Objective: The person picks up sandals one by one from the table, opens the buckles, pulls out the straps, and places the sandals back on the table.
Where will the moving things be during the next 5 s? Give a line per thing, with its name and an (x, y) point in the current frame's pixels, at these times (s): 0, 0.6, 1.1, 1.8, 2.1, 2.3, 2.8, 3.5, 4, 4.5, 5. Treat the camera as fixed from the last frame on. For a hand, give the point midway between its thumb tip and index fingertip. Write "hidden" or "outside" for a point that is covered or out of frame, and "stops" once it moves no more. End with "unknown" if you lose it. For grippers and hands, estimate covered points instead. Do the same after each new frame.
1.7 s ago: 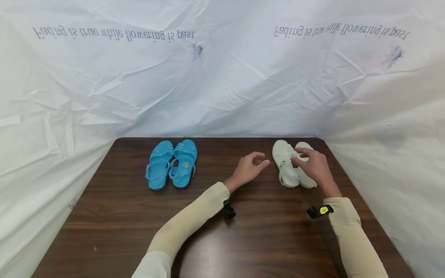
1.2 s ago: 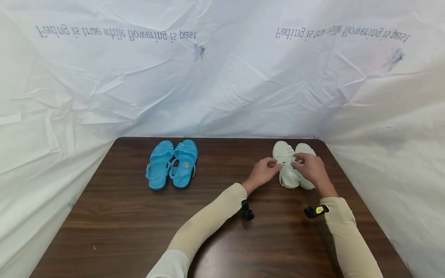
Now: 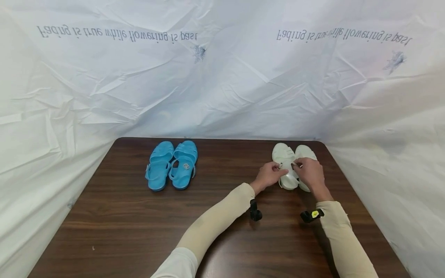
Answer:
white sandal: (285, 165) (280, 163) (266, 165) (242, 174) (232, 183) (228, 190) (225, 197) stops
left hand: (287, 170) (283, 165) (268, 167) (240, 177) (230, 185) (225, 192) (220, 202) (219, 212) (217, 218) stops
right hand: (297, 166) (293, 158) (277, 159) (251, 170) (241, 180) (236, 187) (233, 197) (234, 201) (218, 201) (218, 208) (219, 210)

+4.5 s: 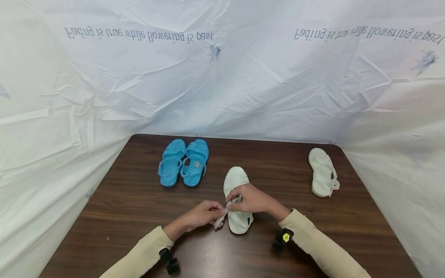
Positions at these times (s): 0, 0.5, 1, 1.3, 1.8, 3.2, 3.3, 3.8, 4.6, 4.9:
left hand: (226, 217) (226, 215) (226, 211) (225, 210) (223, 212) stops

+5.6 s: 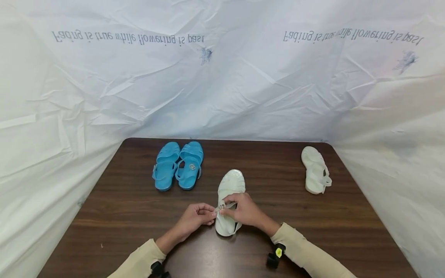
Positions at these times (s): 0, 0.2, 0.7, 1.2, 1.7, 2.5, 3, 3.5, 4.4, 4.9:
left hand: (218, 215) (217, 214) (219, 214) (219, 213) (220, 211) (221, 206) (221, 206) (216, 204) (205, 204) (215, 205)

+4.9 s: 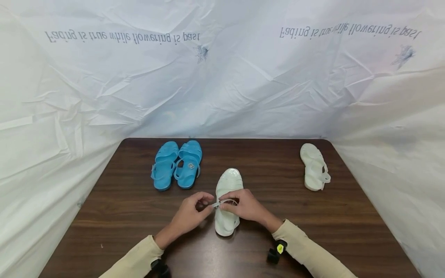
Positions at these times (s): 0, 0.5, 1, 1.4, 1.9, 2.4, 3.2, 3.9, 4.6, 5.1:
left hand: (214, 204) (225, 206) (225, 210) (224, 209) stops
right hand: (220, 206) (224, 203) (225, 205) (226, 208) (235, 207) (231, 196) (225, 207) (233, 205) (235, 204) (237, 196)

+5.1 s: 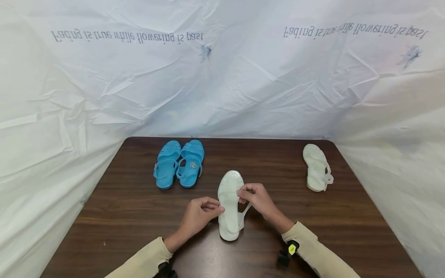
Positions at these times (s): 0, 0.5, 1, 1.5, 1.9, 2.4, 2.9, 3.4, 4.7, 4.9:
white sandal: (230, 205) (231, 204) (231, 205) (231, 204) (231, 204) (231, 205) (232, 200) (235, 195) (265, 171) (268, 168)
left hand: (223, 209) (219, 197) (215, 205) (220, 211) (225, 211) (230, 210) (226, 205) (227, 197) (258, 172) (262, 169)
right hand: (239, 196) (227, 195) (223, 202) (231, 205) (236, 205) (237, 215) (239, 212) (242, 208) (295, 163) (318, 159)

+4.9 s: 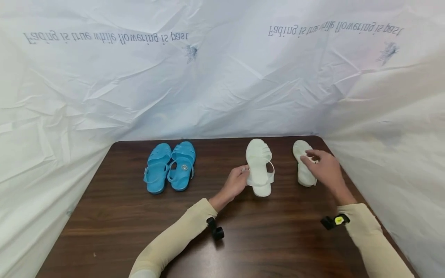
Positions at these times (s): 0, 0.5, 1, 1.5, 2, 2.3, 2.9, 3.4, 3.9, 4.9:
white sandal: (259, 167) (269, 166) (277, 163) (280, 163) (281, 164) stops
white sandal: (305, 163) (305, 163) (305, 163) (305, 163) (305, 163) (305, 163) (305, 163) (305, 163) (306, 163) (290, 152)
left hand: (253, 168) (263, 167) (271, 163) (277, 167) (278, 169) (280, 169) (281, 166) (276, 161) (274, 159) (283, 152)
right hand: (307, 155) (321, 159) (319, 164) (320, 166) (319, 166) (319, 165) (318, 167) (318, 173) (322, 172) (309, 153)

